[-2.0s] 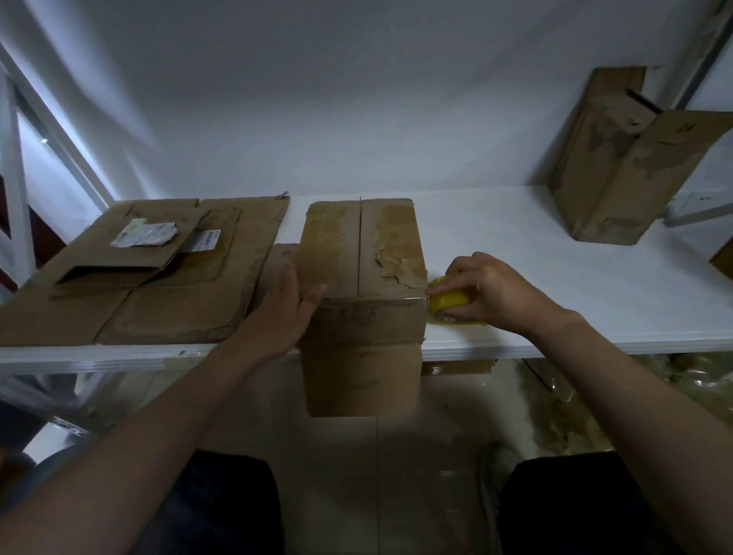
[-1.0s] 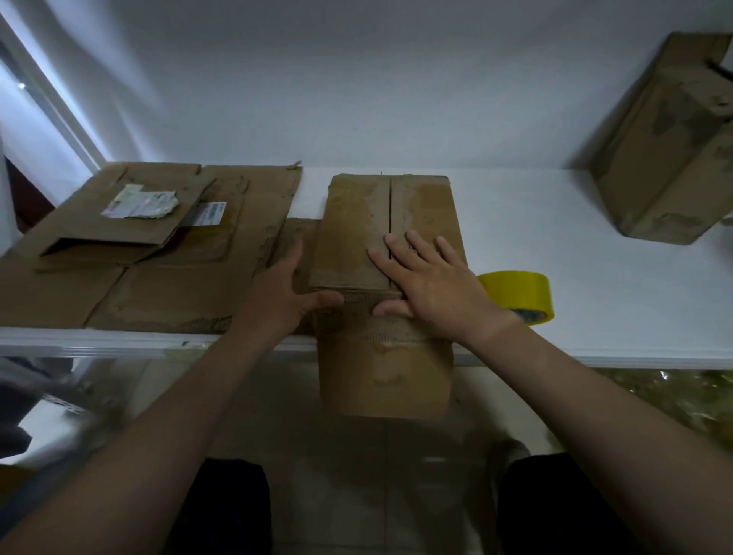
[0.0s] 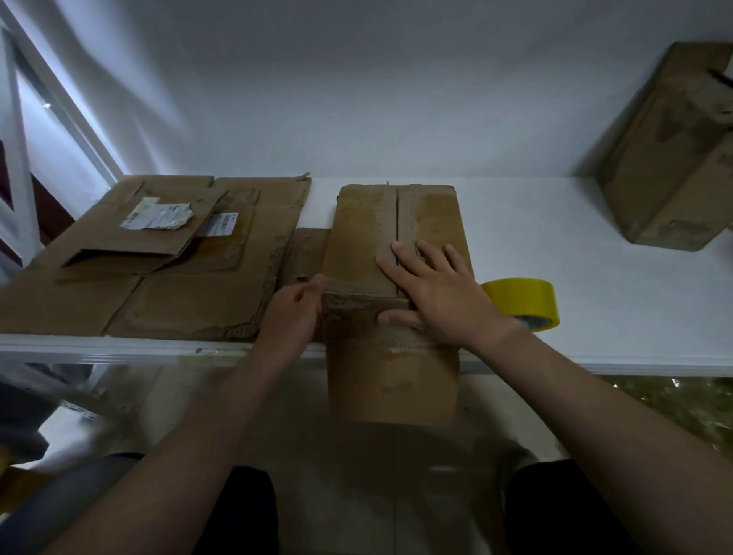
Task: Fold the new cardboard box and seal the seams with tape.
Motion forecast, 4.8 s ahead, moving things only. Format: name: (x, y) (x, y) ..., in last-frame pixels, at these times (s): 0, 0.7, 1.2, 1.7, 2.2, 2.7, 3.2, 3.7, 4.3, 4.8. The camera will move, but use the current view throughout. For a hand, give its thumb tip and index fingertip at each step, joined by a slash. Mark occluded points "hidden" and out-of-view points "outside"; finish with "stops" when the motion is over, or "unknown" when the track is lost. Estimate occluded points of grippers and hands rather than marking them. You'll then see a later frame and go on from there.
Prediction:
small brown cardboard box: (393, 275) (393, 271) (397, 268) (421, 256) (430, 222) (421, 220) (424, 216) stops
yellow tape roll: (523, 304) (518, 306) (520, 312) (543, 313) (472, 302) (439, 296) (399, 297) (407, 303) stops
small white box cutter: hidden hidden hidden hidden hidden (527, 319) (527, 319) (513, 297) (493, 267) (419, 243)
left hand: (321, 276)/(322, 313) (454, 303)/(405, 268) (495, 301)/(408, 269) (504, 300)/(457, 269) (451, 261)/(460, 233) (424, 259)/(427, 229) (387, 258)/(390, 227) (416, 284)/(384, 277) (404, 286)/(388, 275) (403, 288)/(391, 277)
right hand: (378, 316)/(380, 255) (517, 321)/(521, 273) (505, 318)/(498, 278) (523, 319)/(522, 276) (464, 305)/(471, 267) (427, 298)/(437, 258) (380, 298)/(407, 274) (454, 277)/(448, 268) (486, 261)/(498, 271) (420, 230)/(421, 222)

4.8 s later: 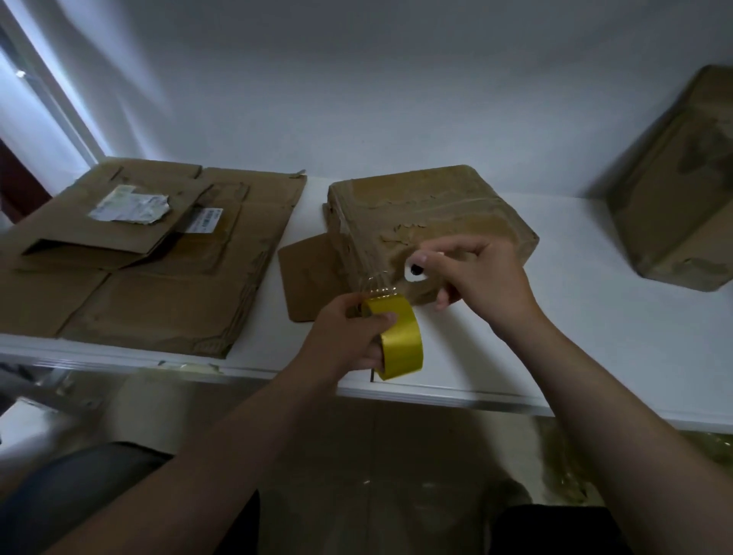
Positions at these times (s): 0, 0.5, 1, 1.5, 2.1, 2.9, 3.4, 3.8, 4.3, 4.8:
yellow tape roll: (395, 336) (398, 336) (400, 349) (401, 351) (388, 358) (326, 314) (319, 315) (326, 323) (367, 329) (378, 314)
small white box cutter: (416, 269) (384, 249) (376, 264) (383, 289) (446, 302) hidden hidden (456, 315) (448, 313) (522, 309)
left hand: (393, 316)/(382, 300) (397, 297)/(385, 298) (391, 304)/(381, 307) (391, 302)/(383, 305) (386, 310)/(377, 312) (329, 266)/(312, 261) (318, 269)/(303, 263) (327, 277)/(314, 271) (364, 287)/(349, 280) (380, 278)/(356, 265)
right hand: (417, 256)/(420, 245) (391, 246)/(395, 240) (376, 269)/(371, 252) (380, 292)/(369, 285) (443, 306)/(440, 297) (377, 273)/(377, 243) (366, 270)/(377, 240) (354, 299)/(373, 240) (447, 318)/(447, 318) (533, 310)/(539, 305)

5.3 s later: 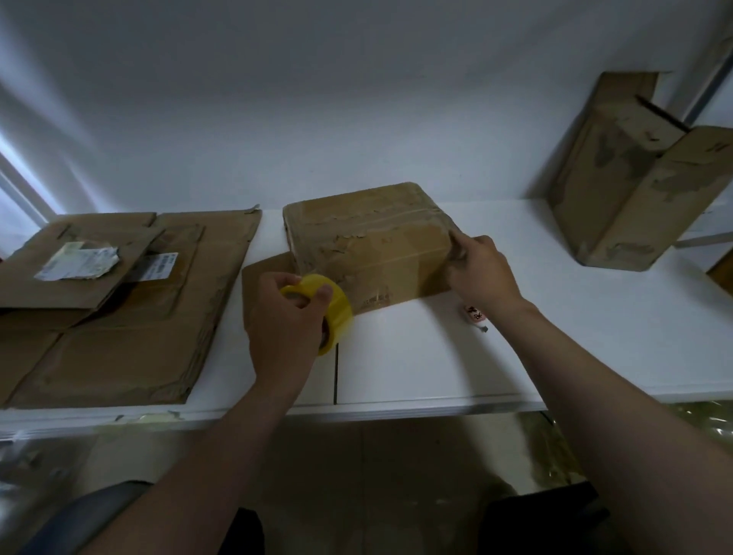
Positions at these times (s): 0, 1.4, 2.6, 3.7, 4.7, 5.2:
small brown cardboard box: (369, 246) (374, 254) (346, 290) stops
yellow tape roll: (323, 312) (296, 279) (229, 344) (302, 368) (382, 386) (437, 358)
left hand: (326, 282)/(297, 276) (301, 254)/(282, 242) (240, 299)/(225, 280) (252, 315)/(268, 311) (248, 310)/(255, 310) (208, 308)/(216, 314)
right hand: (458, 271)/(446, 225) (457, 258)/(429, 242) (394, 323)/(385, 285) (320, 391)/(289, 325) (381, 387)/(352, 319) (425, 378)/(410, 329)

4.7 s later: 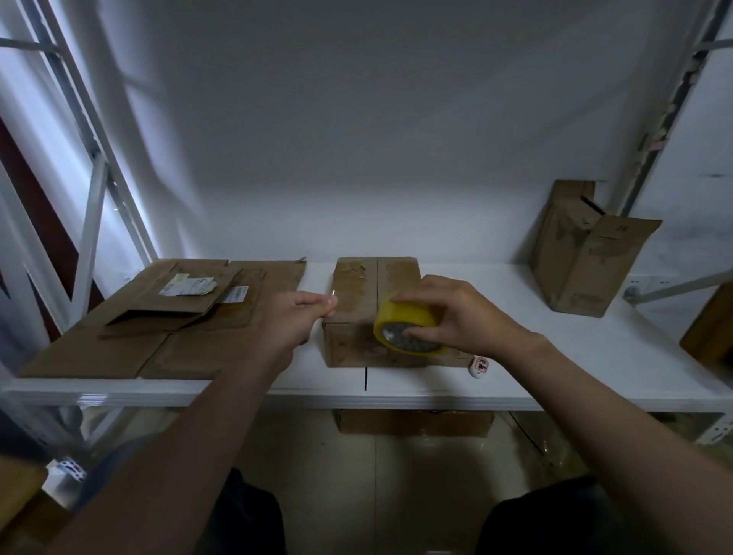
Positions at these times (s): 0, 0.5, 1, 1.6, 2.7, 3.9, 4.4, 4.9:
yellow tape roll: (407, 326) (435, 324) (461, 320) (453, 314) (432, 314) (425, 308) (420, 299) (420, 299)
left hand: (335, 294)/(336, 298) (306, 299)/(308, 304) (307, 308)/(306, 311) (300, 310)/(299, 317) (317, 316)/(302, 314) (355, 294)/(329, 279) (361, 311)/(337, 286) (346, 319)/(330, 286)
right hand: (405, 333)/(391, 298) (429, 342)/(420, 316) (455, 337)/(444, 316) (449, 335)/(442, 320) (432, 340)/(427, 320) (422, 334)/(416, 313) (409, 293)/(405, 296) (361, 322)/(358, 301)

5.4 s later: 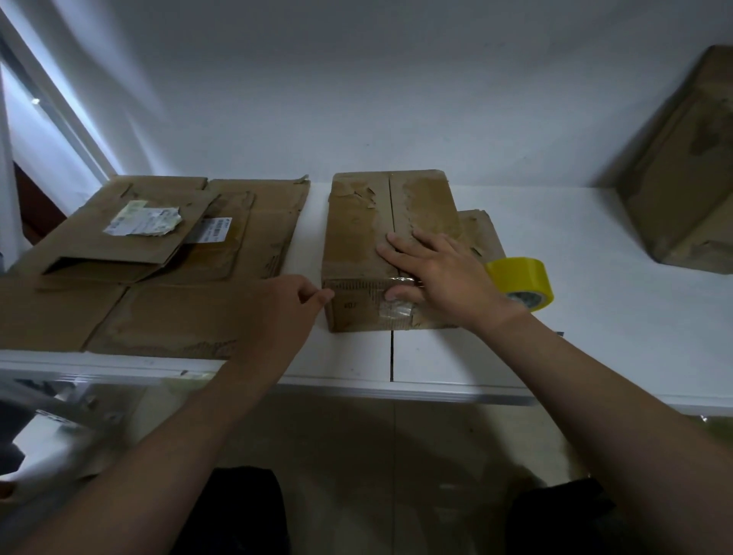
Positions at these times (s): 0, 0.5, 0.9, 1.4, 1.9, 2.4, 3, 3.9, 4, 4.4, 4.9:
small brown cardboard box: (393, 252) (393, 248) (396, 241) (393, 242) (395, 242) (404, 231) (394, 231) (410, 244) stops
yellow tape roll: (520, 284) (520, 284) (520, 284) (541, 288) (534, 287) (526, 281) (489, 305) (437, 341) (437, 340) (442, 349) (441, 356)
small white box cutter: (555, 348) (555, 348) (555, 348) (555, 348) (555, 348) (555, 348) (555, 348) (555, 348) (555, 348) (555, 348) (540, 332)
left hand: (329, 287)/(320, 301) (337, 267)/(326, 303) (416, 255)/(421, 249) (465, 276)/(461, 254) (467, 267)/(462, 255) (459, 271)/(438, 260) (424, 272)/(419, 249) (394, 289)/(397, 254) (395, 288)/(398, 252) (344, 275)/(339, 268) (415, 312)/(392, 314)
right hand: (387, 292)/(382, 248) (380, 286)/(377, 241) (455, 265)/(451, 231) (511, 301)/(514, 260) (488, 295)/(478, 257) (481, 300)/(473, 250) (447, 314)/(464, 280) (394, 313)/(418, 308) (393, 312)/(418, 307) (396, 327)/(419, 307) (491, 330)/(505, 336)

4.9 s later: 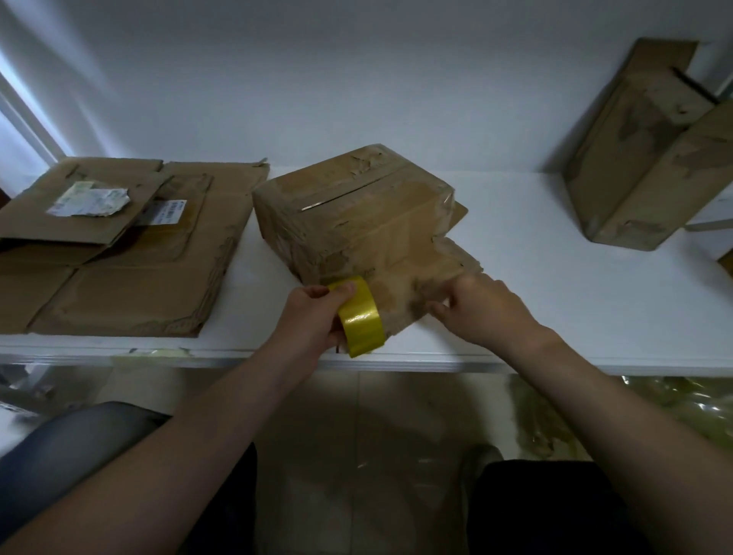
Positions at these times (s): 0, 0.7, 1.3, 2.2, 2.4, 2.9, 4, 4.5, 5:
small brown cardboard box: (357, 227) (357, 227) (357, 227) (357, 227) (357, 227) (356, 222) (356, 218) (366, 213) (398, 209)
yellow tape roll: (357, 316) (357, 315) (357, 317) (360, 325) (341, 329) (261, 278) (265, 274) (302, 287) (350, 284)
small white box cutter: (472, 302) (450, 281) (325, 266) (412, 283) (422, 281) hidden (421, 276) stops
left hand: (354, 284)/(336, 289) (352, 283)/(329, 285) (357, 287)/(335, 284) (362, 292)/(343, 286) (346, 298)/(329, 287) (288, 252)/(259, 234) (284, 252)/(256, 229) (306, 266)/(293, 249) (357, 267)/(349, 242)
right hand: (427, 301)/(441, 307) (446, 283)/(454, 272) (337, 263)/(321, 259) (419, 279)/(409, 275) (407, 266)/(405, 268) (328, 263)/(319, 222) (309, 260)/(321, 219) (367, 265)/(358, 212) (409, 259)/(396, 217)

